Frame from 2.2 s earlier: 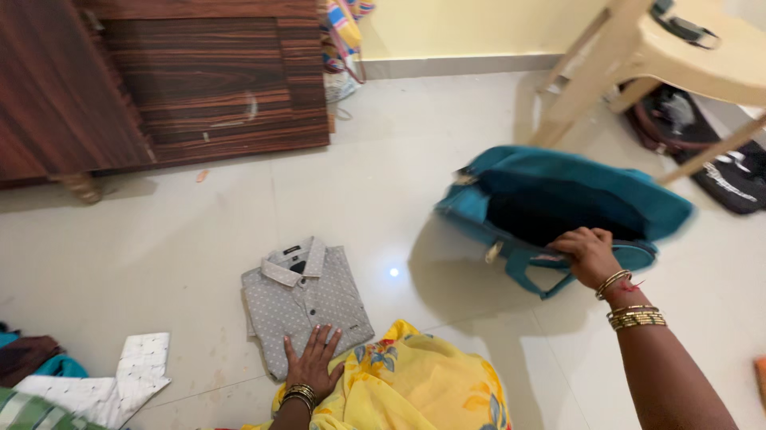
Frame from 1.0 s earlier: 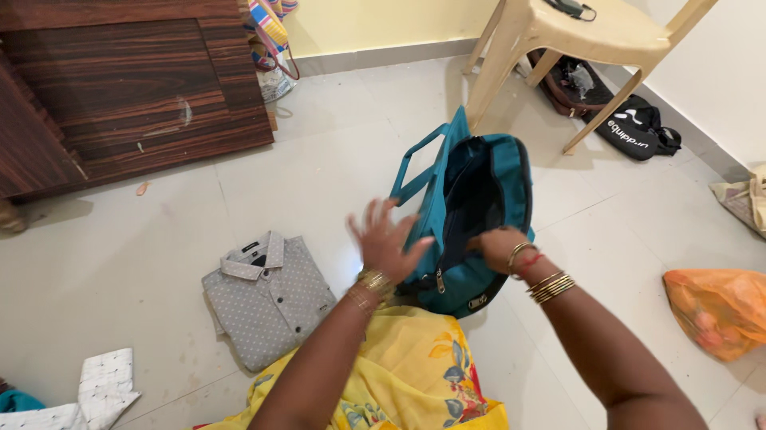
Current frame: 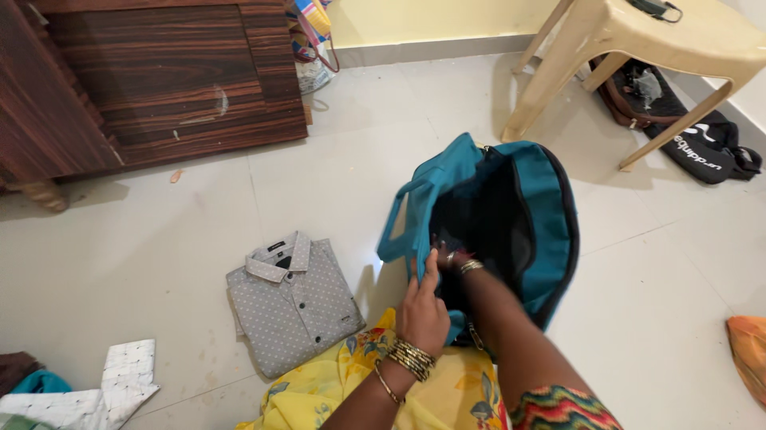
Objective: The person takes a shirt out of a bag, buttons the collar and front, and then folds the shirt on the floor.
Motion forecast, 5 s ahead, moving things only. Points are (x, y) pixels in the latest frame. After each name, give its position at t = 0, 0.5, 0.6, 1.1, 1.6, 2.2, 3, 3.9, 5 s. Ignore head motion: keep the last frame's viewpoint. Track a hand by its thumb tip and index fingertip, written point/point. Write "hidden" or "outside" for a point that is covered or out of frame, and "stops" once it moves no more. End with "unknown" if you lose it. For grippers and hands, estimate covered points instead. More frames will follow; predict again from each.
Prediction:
teal duffel bag: (485, 233) (480, 230) (480, 234) (464, 229) (463, 232) (480, 260) (480, 260) (480, 260) (476, 240)
folded grey dotted shirt: (293, 302) (293, 302) (293, 302) (293, 302) (293, 302) (293, 302) (299, 313) (309, 287) (452, 242)
left hand: (433, 298)/(431, 247) (431, 303)/(426, 251) (424, 302)/(416, 250) (422, 300)/(415, 249) (441, 278)/(417, 233) (390, 326)/(370, 295) (268, 326)/(246, 326) (256, 311)/(283, 306) (435, 276)/(418, 236)
right hand: (438, 256)/(424, 252) (424, 277)/(413, 270) (423, 275)/(413, 267) (405, 263)/(398, 253) (456, 258)/(448, 241) (423, 345)/(423, 331) (325, 304)/(338, 291) (310, 308)/(318, 296) (461, 235)/(464, 230)

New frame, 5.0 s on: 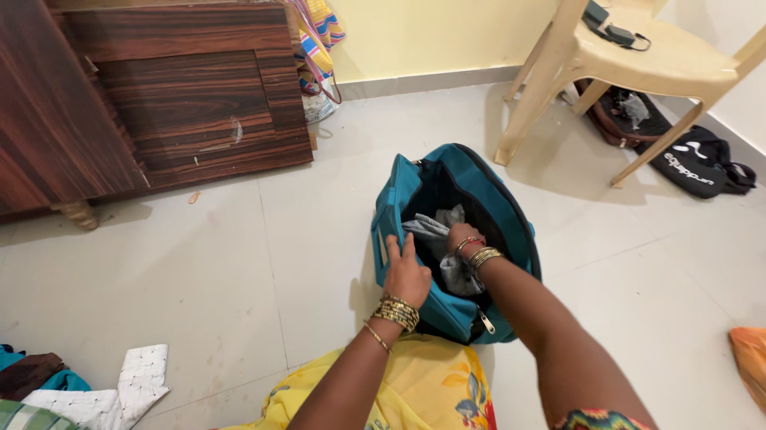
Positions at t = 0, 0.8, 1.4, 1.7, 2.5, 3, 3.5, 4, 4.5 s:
teal duffel bag: (455, 239) (457, 238) (490, 250) stops
folded grey dotted shirt: (445, 248) (439, 237) (438, 234) hidden hidden hidden hidden hidden hidden
green plaid shirt: (30, 417) (30, 417) (30, 417) (30, 417) outside outside (133, 272) (231, 319) (216, 327)
left hand: (418, 269)/(405, 236) (419, 278)/(405, 244) (266, 322)/(238, 290) outside outside outside (350, 309)/(347, 255) (178, 344)/(171, 353) (267, 324)/(228, 313)
right hand: (453, 242)/(456, 237) (431, 264)/(447, 225) (463, 252)/(460, 235) (359, 324)/(358, 300) (377, 307)/(399, 281) (372, 309)/(386, 279) (375, 304)/(383, 277) (352, 297)/(359, 284) (318, 307)/(321, 304)

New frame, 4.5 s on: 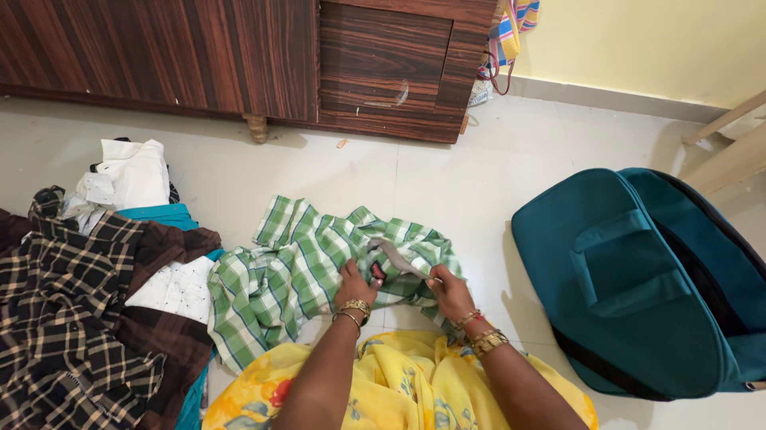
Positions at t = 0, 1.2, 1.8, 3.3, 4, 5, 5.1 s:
green plaid shirt: (329, 269) (424, 152) (402, 257) (394, 269) (399, 275) (401, 277) (406, 290)
left hand: (380, 281)/(351, 260) (165, 49)/(117, 26) (408, 250)/(401, 210) (371, 299)/(363, 287) (383, 270)/(372, 257) (406, 306)/(401, 306) (403, 346)/(399, 340)
right hand: (432, 284)/(435, 282) (746, 61)/outside (449, 224)/(437, 200) (452, 287)/(465, 277) (463, 274)/(468, 270) (443, 312)/(437, 300) (433, 348)/(427, 335)

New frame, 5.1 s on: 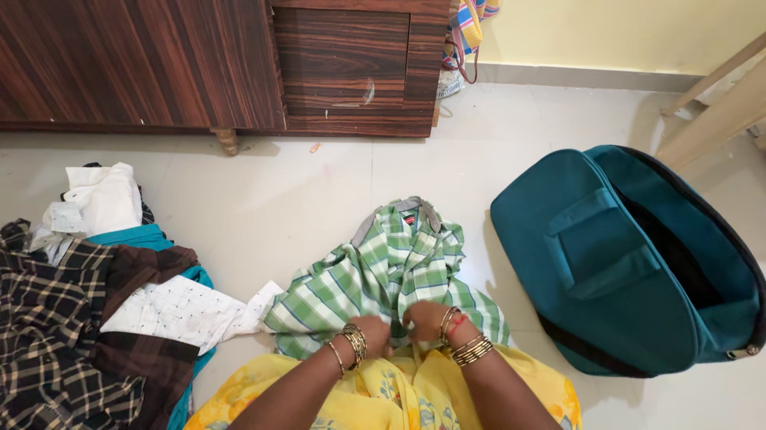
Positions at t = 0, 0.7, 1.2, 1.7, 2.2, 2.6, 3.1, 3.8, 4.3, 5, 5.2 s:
green plaid shirt: (389, 284) (390, 281) (391, 284) (391, 287) (391, 287) (390, 284) (391, 288) (394, 284) (380, 293) (366, 303) (369, 298)
left hand: (383, 339)/(380, 333) (376, 257)/(354, 257) (369, 253)/(363, 256) (402, 267)/(400, 261) (408, 265)/(406, 259) (407, 255)/(405, 253) (403, 269)/(403, 267) (396, 253)/(391, 251) (371, 286)/(372, 284) stops
right hand: (412, 338)/(407, 326) (424, 259)/(424, 258) (428, 253)/(429, 253) (413, 259)/(412, 260) (414, 258)/(412, 259) (418, 252)/(419, 253) (415, 256)/(415, 260) (416, 249)/(422, 253) (380, 288)/(388, 286) (387, 296)/(396, 298) (378, 298)/(387, 298)

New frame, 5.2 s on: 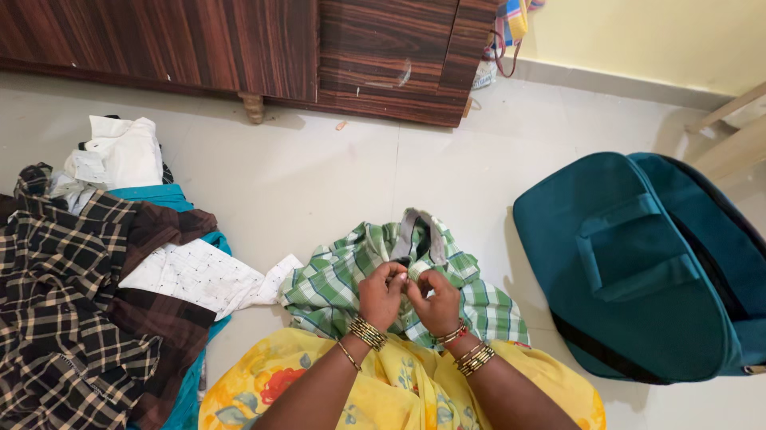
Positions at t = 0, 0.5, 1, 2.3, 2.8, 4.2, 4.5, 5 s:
left hand: (403, 275)/(403, 270) (400, 277)/(402, 273) (401, 276)/(400, 271) (402, 273)/(389, 257) (410, 284)/(409, 260) (412, 276)/(414, 283) (410, 272)/(414, 277) (414, 276)/(409, 259)
right hand: (410, 282)/(420, 283) (410, 281)/(413, 285) (414, 282)/(411, 284) (412, 278)/(411, 278) (424, 266)/(427, 263) (435, 267)/(446, 246) (418, 286)/(428, 264) (428, 275)/(430, 260)

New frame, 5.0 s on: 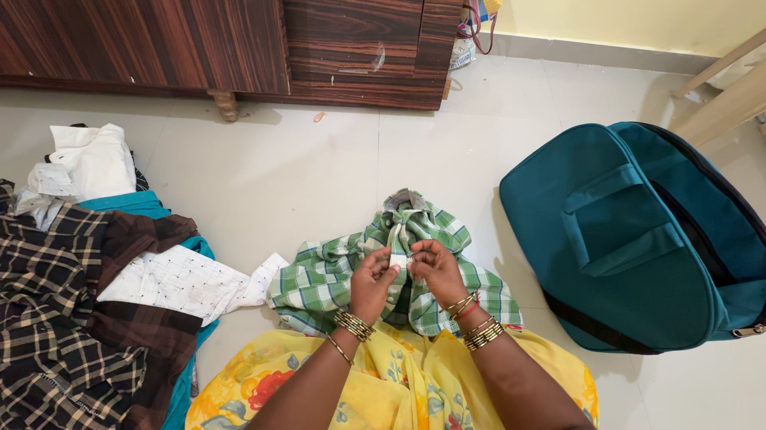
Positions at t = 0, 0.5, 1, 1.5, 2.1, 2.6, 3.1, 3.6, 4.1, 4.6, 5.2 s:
left hand: (397, 268)/(392, 250) (397, 268)/(396, 259) (398, 268)/(397, 263) (396, 269)/(396, 262) (389, 274)/(389, 263) (390, 271)/(387, 267) (392, 267)/(395, 274) (390, 265)/(396, 272) (400, 269)/(397, 266) (402, 272)/(402, 271) (391, 269)/(391, 264)
right hand: (411, 266)/(413, 250) (417, 263)/(416, 251) (409, 267)/(412, 248) (410, 267)/(414, 247) (400, 270)/(410, 250) (401, 269)/(411, 249) (394, 276)/(401, 257) (401, 269)/(413, 251) (419, 254)/(427, 234) (419, 254)/(429, 237) (408, 267)/(414, 250)

